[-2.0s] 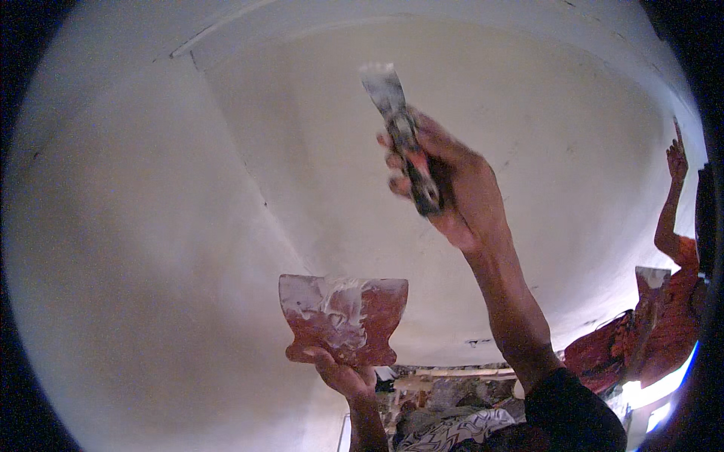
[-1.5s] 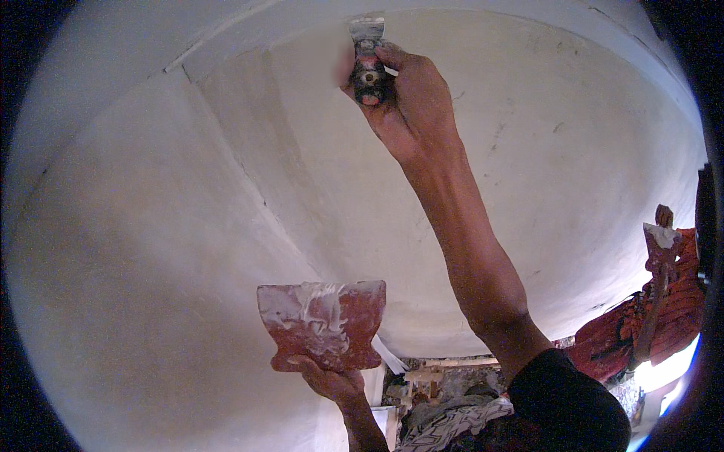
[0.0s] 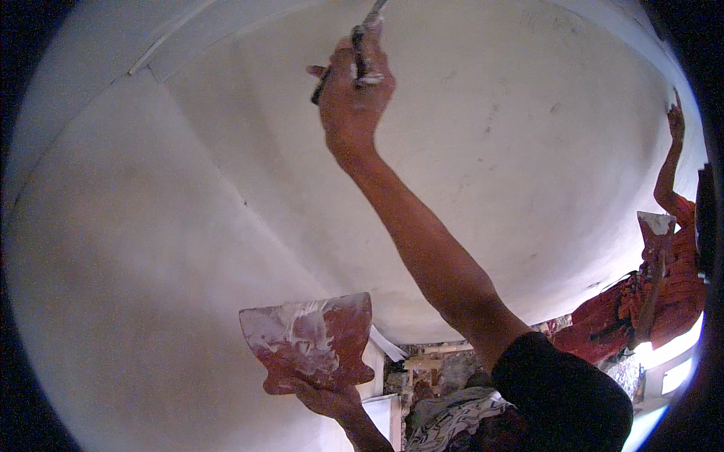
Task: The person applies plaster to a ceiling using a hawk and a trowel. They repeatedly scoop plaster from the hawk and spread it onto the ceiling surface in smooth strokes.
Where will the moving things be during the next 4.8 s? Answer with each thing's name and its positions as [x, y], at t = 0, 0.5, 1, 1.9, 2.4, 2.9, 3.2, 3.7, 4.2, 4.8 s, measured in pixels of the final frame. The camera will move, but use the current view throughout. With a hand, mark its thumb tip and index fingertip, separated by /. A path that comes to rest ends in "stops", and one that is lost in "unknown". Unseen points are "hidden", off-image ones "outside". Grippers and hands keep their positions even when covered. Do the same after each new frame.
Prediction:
red plastic plaster hawk: [309, 341] [310, 347] [317, 348] [318, 347] [317, 350] [313, 349] [313, 349] [314, 349] [313, 352] [371, 332]
metal putty knife with dark handle: [359, 37] [305, 37] [336, 49] [389, 36] [319, 53] [398, 37] [330, 27] [410, 25] [305, 122] [391, 294]
left hand: [284, 386]/[288, 359] [295, 393]/[289, 367] [301, 394]/[298, 366] [307, 393]/[299, 367] [304, 396]/[299, 368] [297, 396]/[294, 368] [296, 395]/[294, 364] [293, 398]/[292, 365] [297, 392]/[291, 368] [335, 348]/[341, 326]
right hand: [344, 44]/[344, 35] [285, 57]/[309, 30] [323, 60]/[337, 35] [377, 42]/[379, 29] [307, 73]/[321, 43] [386, 45]/[384, 36] [314, 36]/[325, 20] [403, 31]/[404, 16] [308, 144]/[304, 107] [397, 310]/[385, 299]

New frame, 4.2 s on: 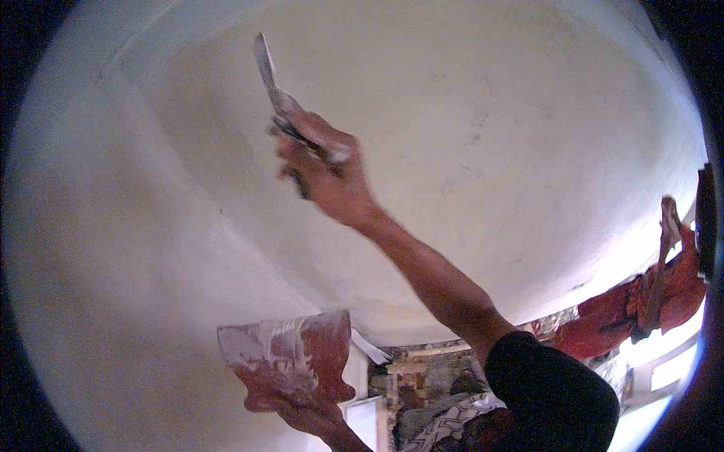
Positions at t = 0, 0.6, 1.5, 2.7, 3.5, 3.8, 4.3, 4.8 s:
red plastic plaster hawk: [287, 359] [348, 342] [358, 319] [380, 301] [371, 287] [369, 287] [364, 294] [364, 301]
metal putty knife with dark handle: [283, 115] [369, 303] [456, 281] [474, 263] [599, 67] [599, 51] [588, 32] [569, 23]
left hand: [269, 401]/[265, 375] [310, 357]/[316, 334] [359, 360]/[335, 334] [347, 340]/[353, 304] [340, 308]/[344, 278] [336, 310]/[336, 278] [332, 324]/[326, 292] unknown
right hand: [284, 139]/[282, 100] [376, 320]/[363, 308] [477, 294]/[455, 276] [487, 267]/[468, 251] [590, 78]/[600, 68] [588, 60]/[599, 51] [579, 47]/[589, 32] [561, 50]/[571, 26]

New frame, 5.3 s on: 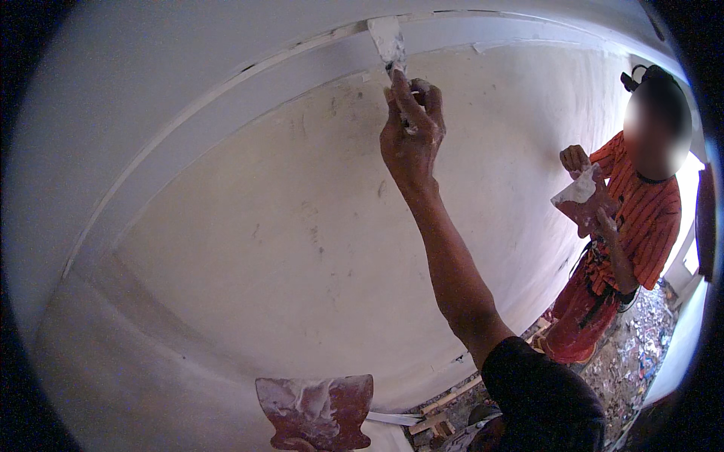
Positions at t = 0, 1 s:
red plastic plaster hawk: [315, 411] [300, 401]
metal putty knife with dark handle: [397, 72] [345, 372]
left hand: [290, 444]/[283, 416] [305, 435]/[299, 419]
right hand: [396, 96]/[393, 73] [372, 375]/[342, 370]

